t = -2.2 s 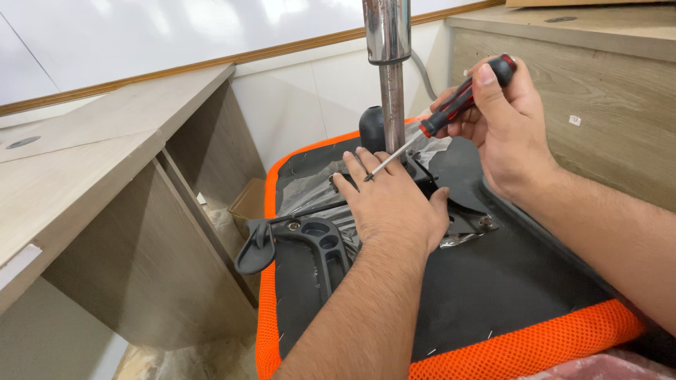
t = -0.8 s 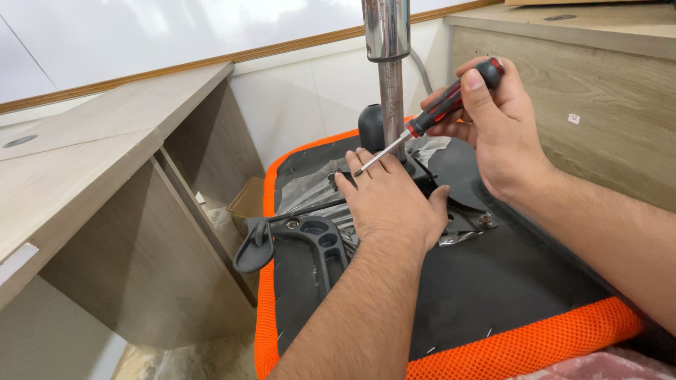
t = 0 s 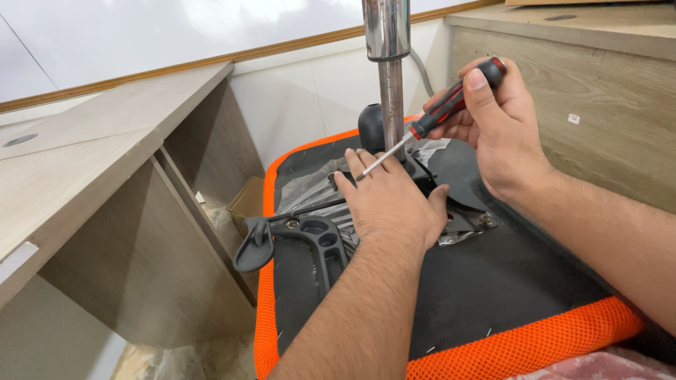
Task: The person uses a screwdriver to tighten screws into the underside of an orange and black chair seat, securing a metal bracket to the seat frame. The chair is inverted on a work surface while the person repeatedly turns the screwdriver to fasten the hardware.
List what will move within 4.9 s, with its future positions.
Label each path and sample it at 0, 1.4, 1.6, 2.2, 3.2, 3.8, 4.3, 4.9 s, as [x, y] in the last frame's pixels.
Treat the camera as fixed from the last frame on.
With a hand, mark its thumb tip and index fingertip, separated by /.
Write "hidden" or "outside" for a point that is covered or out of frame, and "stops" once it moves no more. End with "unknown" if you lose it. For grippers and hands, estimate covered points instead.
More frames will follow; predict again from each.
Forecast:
red and black screwdriver: [438, 114] [428, 107] [428, 109] [433, 118] [438, 114] [495, 104] [490, 125] [495, 119]
left hand: [442, 191]/[372, 154] [440, 191]/[368, 150] [439, 190]/[368, 151] [441, 192]/[368, 152] [440, 190]/[367, 153] [424, 174]/[383, 157] [467, 197]/[464, 195] [485, 221]/[481, 213]
right hand: [476, 73]/[465, 78] [467, 78]/[458, 79] [469, 79]/[459, 79] [468, 76]/[455, 88] [483, 66]/[467, 78] [569, 50]/[532, 64] [513, 58]/[482, 64] [517, 54]/[485, 65]

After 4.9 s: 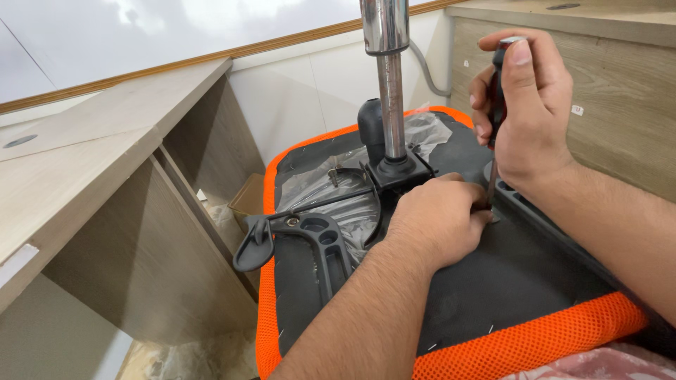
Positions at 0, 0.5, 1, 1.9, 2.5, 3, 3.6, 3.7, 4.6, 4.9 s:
red and black screwdriver: [496, 114] [491, 119] [488, 112] [481, 114] [482, 112] [486, 103] [476, 121] [480, 107] [482, 117] [481, 117]
right hand: [518, 46]/[486, 58] [518, 50]/[478, 70] [475, 64]/[490, 60] [504, 55]/[472, 72] [486, 65]/[481, 68] [474, 73]/[490, 66] [476, 74]/[466, 74] [462, 80]/[472, 71] [495, 66]/[472, 80] [500, 63]/[462, 82]

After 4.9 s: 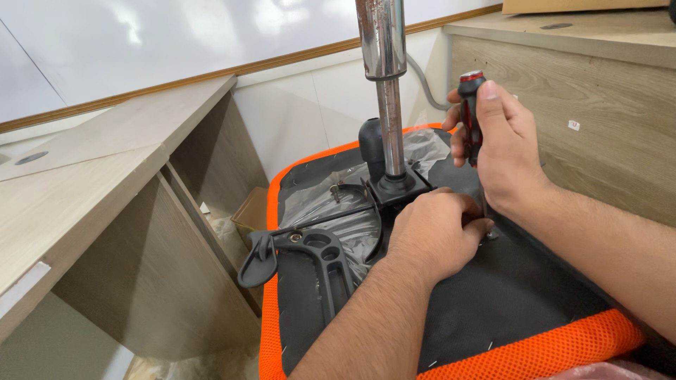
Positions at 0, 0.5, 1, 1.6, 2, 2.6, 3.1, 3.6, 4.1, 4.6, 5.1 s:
red and black screwdriver: [473, 135] [471, 137] [468, 137] [473, 121] [467, 145] [467, 140] [467, 146] [474, 139] [472, 139] [470, 140] [470, 147]
left hand: [489, 227]/[476, 224] [489, 227]/[477, 224] [489, 228]/[478, 223] [486, 229]/[475, 223] [487, 221]/[480, 216] [483, 205]/[477, 203] [482, 207]/[481, 204] [439, 168]/[440, 171] [401, 146]/[427, 161] [424, 151]/[430, 166] [485, 203]/[474, 195]
right hand: [489, 85]/[454, 103] [475, 94]/[461, 99] [483, 89]/[454, 102] [450, 102]/[459, 101] [453, 99]/[453, 104] [463, 95]/[451, 102] [457, 98]/[444, 107] [490, 81]/[454, 104] [487, 82]/[455, 98] [478, 84]/[452, 101] [454, 99]/[451, 104]

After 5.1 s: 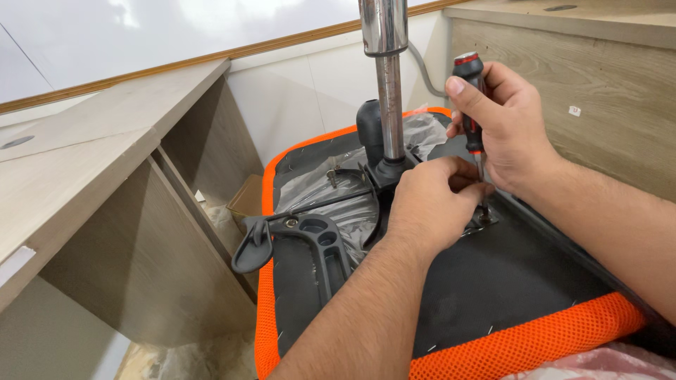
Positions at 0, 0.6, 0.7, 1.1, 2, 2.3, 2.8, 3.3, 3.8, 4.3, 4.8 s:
left hand: [488, 188]/[476, 180] [487, 190]/[481, 184] [489, 186]/[486, 181] [487, 188]/[484, 183] [491, 196]/[482, 193] [490, 195]/[486, 192] [489, 195]/[484, 192] [490, 193]/[483, 190] [491, 199]/[481, 196] [490, 204]/[481, 195] [491, 208]/[485, 198]
right hand: [457, 78]/[455, 84] [494, 61]/[468, 77] [503, 59]/[460, 83] [490, 63]/[452, 81] [467, 66]/[469, 68] [471, 65]/[462, 76] [476, 68]/[471, 69] [496, 62]/[455, 85] [480, 66]/[460, 95] [446, 61]/[473, 97] [460, 63]/[477, 101]

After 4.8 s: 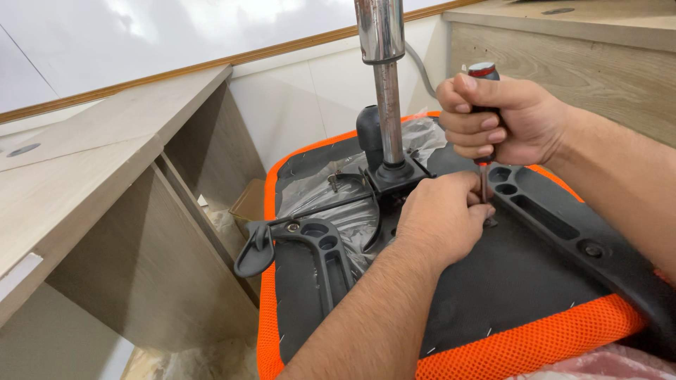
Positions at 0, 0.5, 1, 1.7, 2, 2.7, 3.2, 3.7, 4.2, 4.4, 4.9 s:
right hand: [458, 71]/[475, 108] [452, 73]/[490, 104] [449, 69]/[479, 98] [450, 71]/[475, 96] [463, 75]/[453, 106] [448, 76]/[464, 91] [446, 75]/[485, 90] [441, 68]/[464, 87] [455, 57]/[484, 87] [454, 59]/[475, 89] [452, 79]/[490, 104]

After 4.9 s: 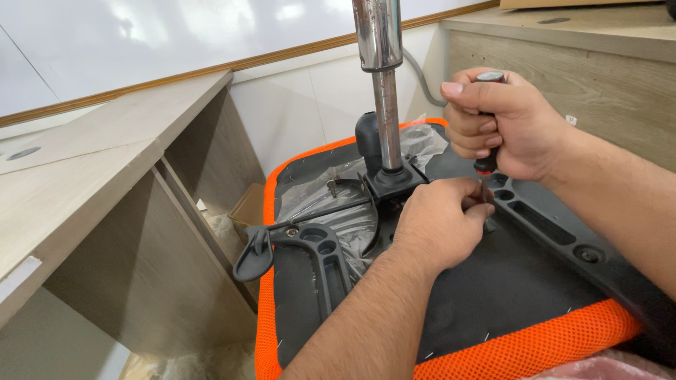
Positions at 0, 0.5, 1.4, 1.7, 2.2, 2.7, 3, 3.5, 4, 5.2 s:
red and black screwdriver: [487, 148] [487, 142] [493, 147] [490, 140] [495, 145] [495, 147] [490, 143] [491, 138] [485, 132] [490, 127]
right hand: [452, 86]/[489, 111] [452, 73]/[472, 99] [464, 90]/[499, 108] [451, 83]/[480, 101] [465, 77]/[500, 109] [462, 71]/[486, 103] [458, 84]/[479, 106] [488, 84]/[482, 105] [469, 100]/[475, 106] [459, 113]/[474, 104]

